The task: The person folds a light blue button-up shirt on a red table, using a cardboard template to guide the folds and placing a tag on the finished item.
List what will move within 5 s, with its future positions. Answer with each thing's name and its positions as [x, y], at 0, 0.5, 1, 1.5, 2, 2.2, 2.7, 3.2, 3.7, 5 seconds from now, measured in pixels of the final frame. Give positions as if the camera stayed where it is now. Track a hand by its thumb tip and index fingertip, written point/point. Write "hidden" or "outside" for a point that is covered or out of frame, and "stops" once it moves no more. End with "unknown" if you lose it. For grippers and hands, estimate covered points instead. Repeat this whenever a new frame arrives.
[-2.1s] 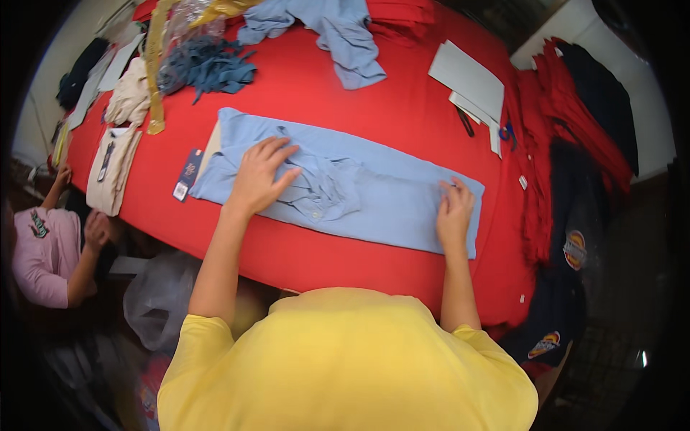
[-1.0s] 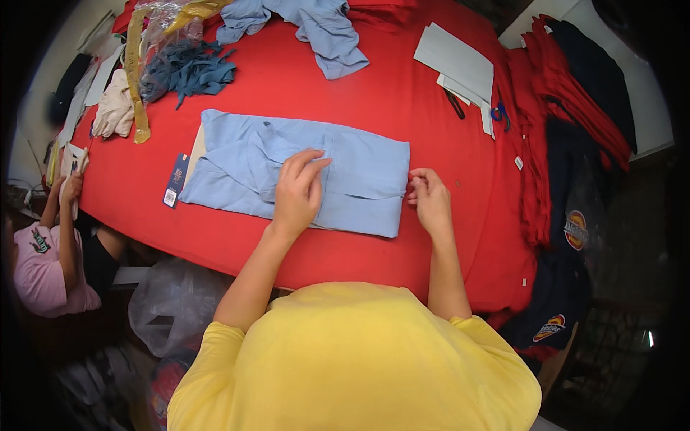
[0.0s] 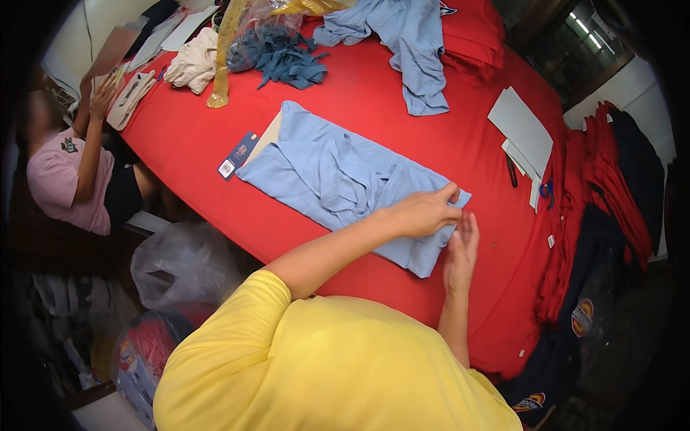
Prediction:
light blue button-up shirt: [347, 183] [344, 183] [350, 187] [343, 179] [307, 151] [294, 145] [307, 156] [310, 160] [306, 169] [347, 178]
navy and white hang tag: [237, 155] [237, 155] [237, 155] [237, 155] [237, 155] [237, 155] [237, 155] [237, 155] [237, 155] [240, 179]
left hand: [450, 223]/[451, 219] [456, 219]/[452, 197] [435, 202]/[435, 187] [438, 204]/[444, 179] [270, 116]/[277, 85] [264, 125]/[260, 113] [268, 128]/[255, 128] [270, 130]/[258, 131] [269, 133]/[261, 137] [291, 181]/[285, 186]
right hand: [455, 235]/[462, 218] [421, 245]/[418, 230] [417, 244]/[422, 241] [406, 227]/[408, 220] [398, 244]/[396, 248] [396, 238]/[394, 241] [361, 179]/[356, 175] [339, 194]/[347, 194] [336, 206]/[344, 199] [361, 159]/[376, 133]

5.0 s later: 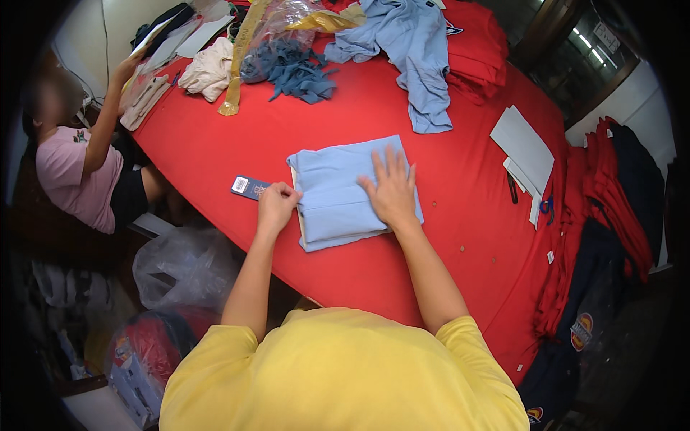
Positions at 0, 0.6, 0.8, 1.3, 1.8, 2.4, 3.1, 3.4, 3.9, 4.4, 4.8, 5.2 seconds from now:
light blue button-up shirt: [350, 192] [370, 195] [384, 189] [384, 191] [386, 190] [381, 189] [342, 222] [343, 220] [344, 221] [343, 225] [344, 223] [305, 221]
navy and white hang tag: [249, 187] [284, 220] [295, 223] [329, 242] [329, 242] [329, 242] [365, 275] [332, 236] [319, 249] [357, 239] [344, 244] [300, 243]
left hand: [297, 193]/[291, 198] [341, 229]/[334, 231] [344, 223]/[333, 221] [332, 225]/[330, 214] [338, 224]/[329, 225] [337, 223]/[322, 214] [302, 141]/[304, 143] [322, 149]/[322, 149] [330, 160]/[332, 153] [329, 160]/[331, 152] [330, 164]/[333, 152] [292, 160]/[294, 151]
right hand: [364, 174]/[379, 149] [359, 177]/[373, 149] [363, 190]/[369, 160] [422, 217]/[430, 206] [417, 235]/[421, 243] [411, 239]/[427, 240] [435, 182]/[429, 179] [406, 180]/[405, 176] [323, 225]/[338, 218] [367, 219]/[376, 223] [405, 189]/[405, 181] [366, 188]/[368, 182]

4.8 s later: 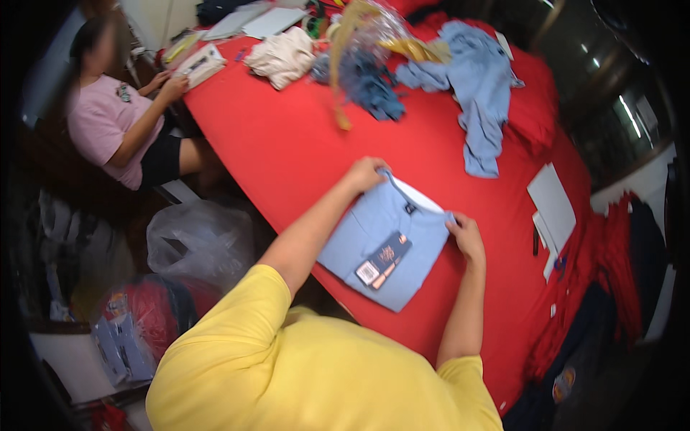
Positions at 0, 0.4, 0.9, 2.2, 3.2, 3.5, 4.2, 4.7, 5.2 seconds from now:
light blue button-up shirt: [386, 239] [351, 229] [238, 131] [229, 109] stops
light blue button-up shirt: [482, 102] [482, 102] [482, 102] [472, 92] [412, 222] [424, 255] [407, 255] [407, 255] [427, 259]
navy and white hang tag: [383, 260] [344, 249] [228, 135] [213, 112] stops
left hand: [384, 181]/[389, 171] [349, 169]/[352, 160] [239, 88]/[245, 84] [374, 229]/[380, 202] [361, 193]/[385, 179] [323, 232]/[315, 227] [397, 245]/[407, 222] [373, 194]/[373, 175] [396, 146]/[394, 137]
right hand: [446, 221]/[447, 213] [412, 212]/[415, 207] [275, 110]/[281, 106] [471, 128]/[487, 118] [428, 331]/[417, 323] [515, 397]/[513, 394] [431, 252]/[434, 236] [466, 258]/[465, 241] [549, 308]/[551, 306]

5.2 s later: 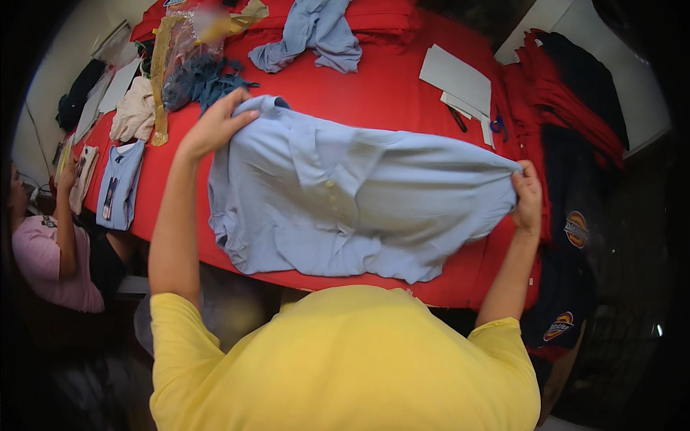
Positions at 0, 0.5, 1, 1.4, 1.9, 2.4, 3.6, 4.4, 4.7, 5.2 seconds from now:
light blue button-up shirt: [350, 199] [584, 105] [374, 177] [366, 178] [360, 193] [360, 187] [367, 184] stops
navy and white hang tag: hidden hidden [315, 132] [196, 151] stops
black thread snips: [457, 119] [457, 119] [457, 119] [457, 119] [457, 119] [457, 119] hidden hidden [472, 122] [491, 129]

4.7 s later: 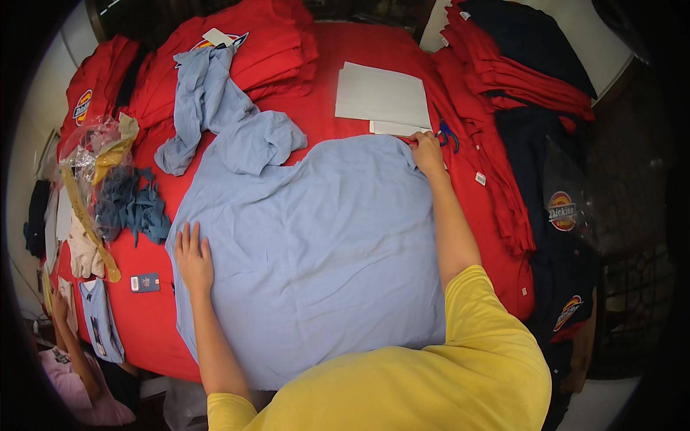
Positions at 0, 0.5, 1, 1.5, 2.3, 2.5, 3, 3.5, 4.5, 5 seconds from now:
light blue button-up shirt: [318, 253] [318, 253] [315, 248] [294, 265] [302, 273] [304, 274] [300, 276] [300, 276] [299, 292] [318, 287]
cardboard template sheet: [382, 95] [382, 95] [382, 95] [378, 89] [225, 280] [222, 286] [221, 290] [222, 286] [273, 319] [273, 319]
black thread snips: [412, 139] [436, 138] hidden hidden hidden hidden hidden hidden [431, 153] [431, 153]
right hand: [414, 142]/[414, 138] [448, 139]/[449, 135] [425, 136]/[424, 125] [415, 110]/[408, 103] [243, 229]/[233, 220] [236, 230]/[224, 223] [237, 230]/[226, 222] [236, 232]/[225, 223] [218, 293]/[203, 274] [415, 182]/[404, 170]

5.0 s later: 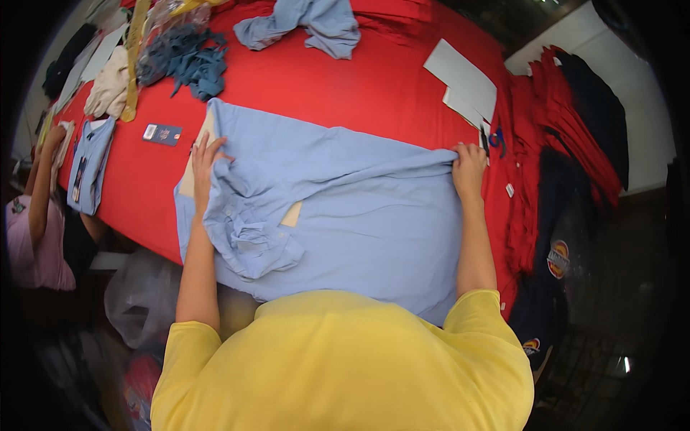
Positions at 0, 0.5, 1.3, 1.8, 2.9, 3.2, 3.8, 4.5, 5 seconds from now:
light blue button-up shirt: [334, 210] [339, 217] [327, 218] [325, 216] [325, 181] [333, 179] [340, 182] [335, 181] [302, 171]
left hand: [222, 157]/[229, 150] [210, 163]/[217, 151] [214, 167]/[220, 152] [233, 177]/[224, 155] [191, 126]/[212, 148] [222, 151]/[213, 138] [216, 134]/[213, 129] [214, 135]/[207, 131] [215, 144]/[215, 128]
right hand: [458, 161]/[456, 145] [470, 240]/[473, 228] [266, 269]/[268, 250] [380, 192]/[397, 165] [303, 145]/[271, 137] [403, 292]/[413, 282] [485, 191]/[487, 195] [449, 204]/[465, 190] [315, 74]/[293, 61]

